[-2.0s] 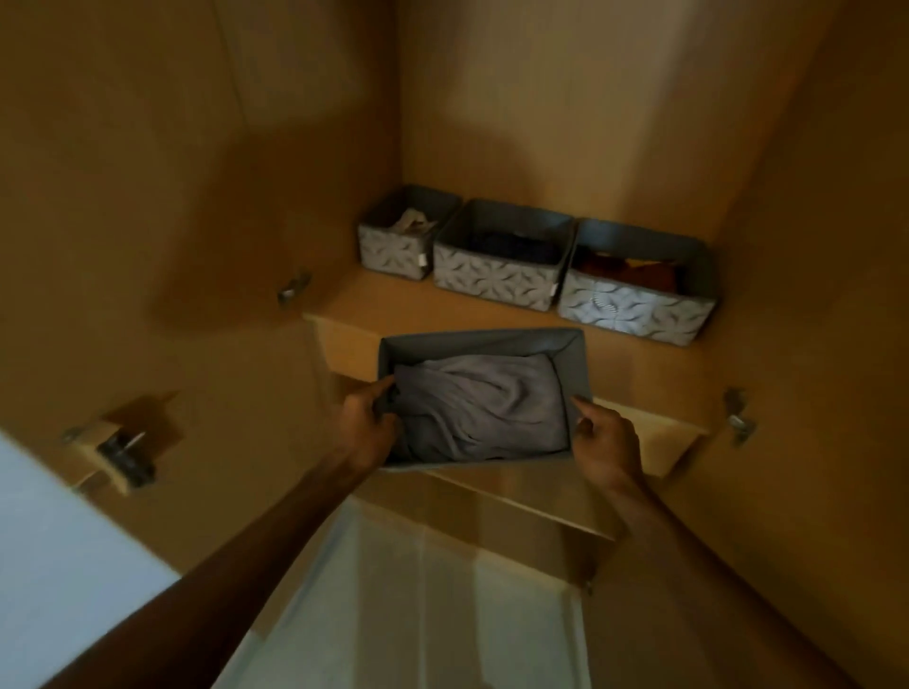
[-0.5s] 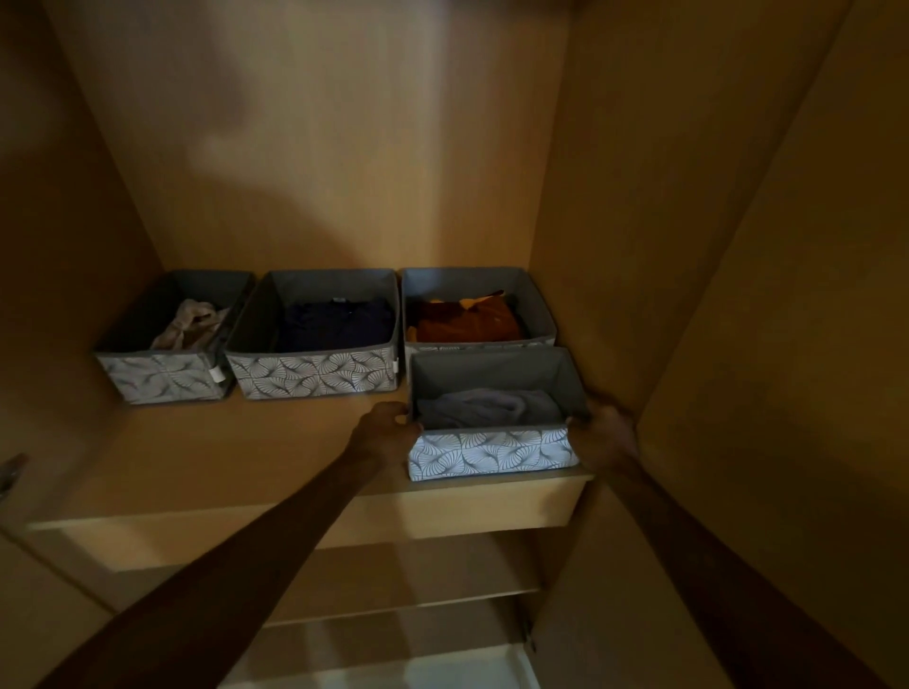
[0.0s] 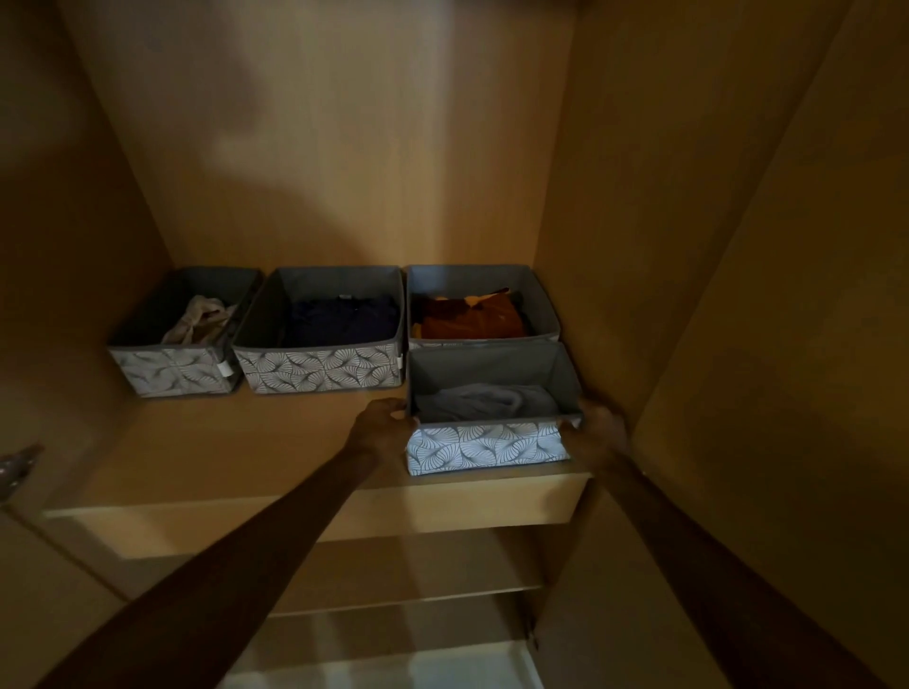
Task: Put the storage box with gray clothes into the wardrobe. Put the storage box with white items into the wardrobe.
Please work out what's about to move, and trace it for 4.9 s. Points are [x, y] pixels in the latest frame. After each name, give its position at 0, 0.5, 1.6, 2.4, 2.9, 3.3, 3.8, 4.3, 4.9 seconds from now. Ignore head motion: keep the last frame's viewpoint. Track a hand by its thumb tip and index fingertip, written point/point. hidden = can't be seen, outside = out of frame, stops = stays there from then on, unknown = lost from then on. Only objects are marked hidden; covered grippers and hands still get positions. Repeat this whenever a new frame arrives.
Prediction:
left hand: [417, 421]/[414, 408] [414, 432]/[413, 432] outside unknown
right hand: [559, 424]/[576, 398] [552, 438]/[563, 420] outside unknown

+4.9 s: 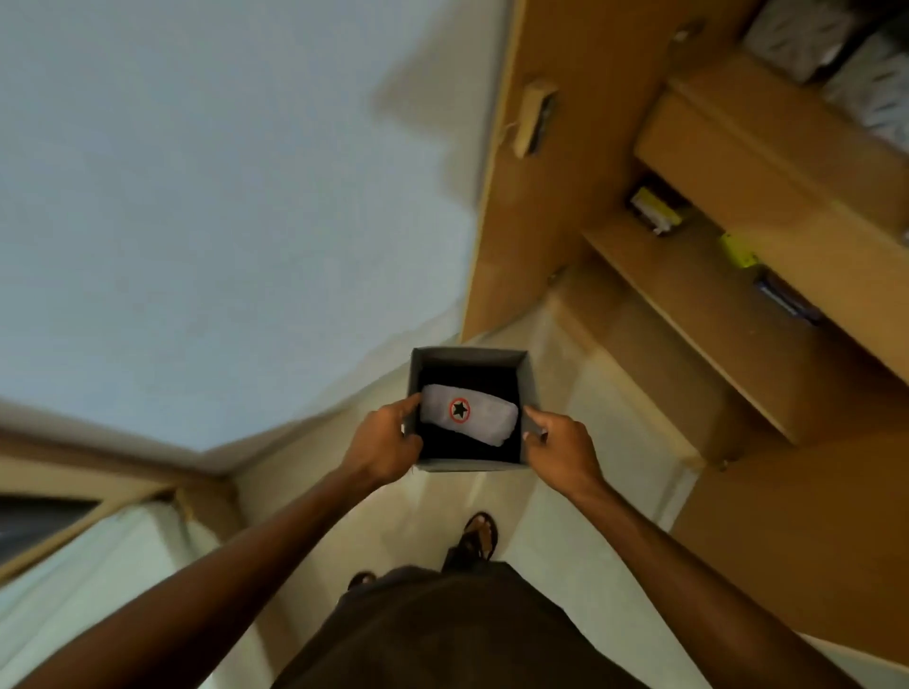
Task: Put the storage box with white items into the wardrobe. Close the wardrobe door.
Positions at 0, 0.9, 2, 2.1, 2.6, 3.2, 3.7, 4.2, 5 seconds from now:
small patterned storage box with white star-logo sock: [470, 409] [754, 175] [804, 76] [794, 71] [776, 51] [772, 48] stops
left hand: [414, 439]/[429, 395] [715, 155]/[734, 146] [814, 32]/[801, 40] [801, 34]/[786, 39] [783, 33]/[769, 12] [761, 35]/[759, 14] [762, 42]/[775, 41] [739, 159]/[749, 152] [710, 306]/[725, 291]
right hand: [531, 434]/[528, 404] [833, 195]/[830, 165] [846, 77]/[850, 65] [833, 69]/[840, 60] [803, 47]/[813, 44] [804, 39]/[816, 31] [804, 77]/[819, 61] [800, 204]/[822, 186] [809, 375]/[843, 338]

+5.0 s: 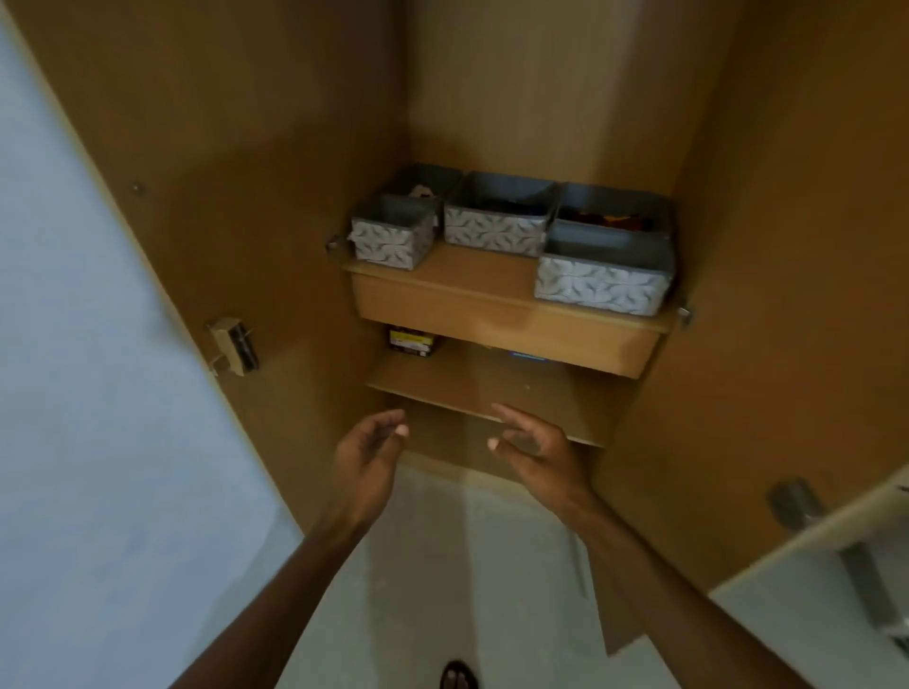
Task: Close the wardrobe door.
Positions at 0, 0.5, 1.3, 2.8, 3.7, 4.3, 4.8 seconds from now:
right wooden wardrobe door: [788, 327] [788, 327] [765, 300] [641, 178] [498, 292] stops
left wooden wardrobe door: [227, 256] [227, 256] [227, 256] [227, 256] [227, 256] [227, 256] [247, 202]
left hand: [402, 432]/[407, 414] [719, 516]/[719, 493] outside [491, 214]/[514, 223] [481, 238]/[483, 230] [230, 287]/[236, 280] [144, 259]/[147, 239]
right hand: [488, 441]/[490, 403] [862, 549]/[850, 516] outside [521, 250]/[512, 229] [507, 263]/[511, 226] [307, 293]/[305, 263] [207, 269]/[215, 232]

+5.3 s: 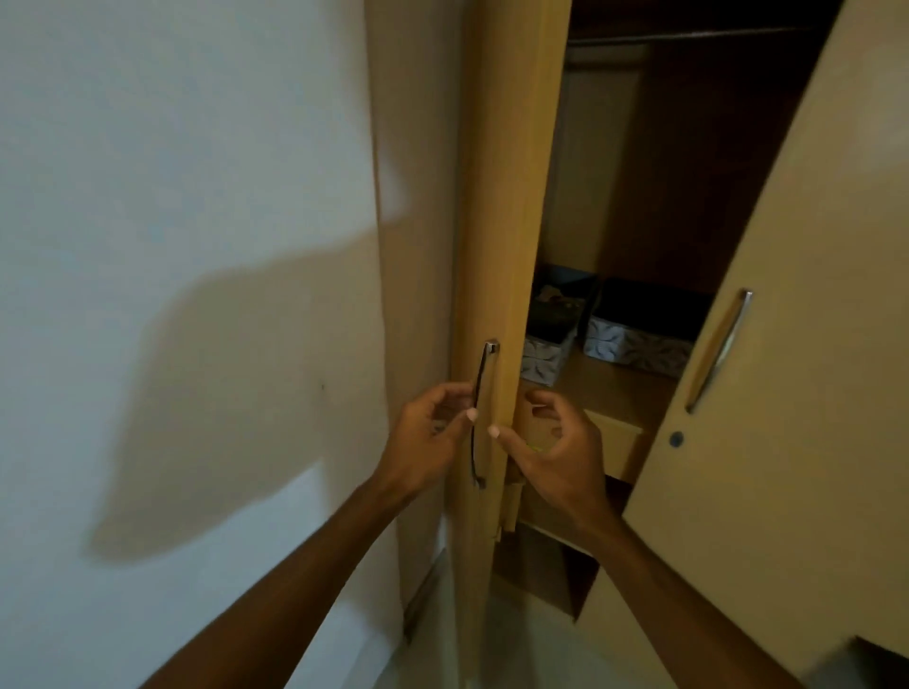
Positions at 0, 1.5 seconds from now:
left wooden wardrobe door: [500, 313] [551, 247]
left hand: [471, 409]/[474, 388] [679, 352]/[695, 321]
right hand: [492, 426]/[527, 392] [698, 337]/[777, 277]

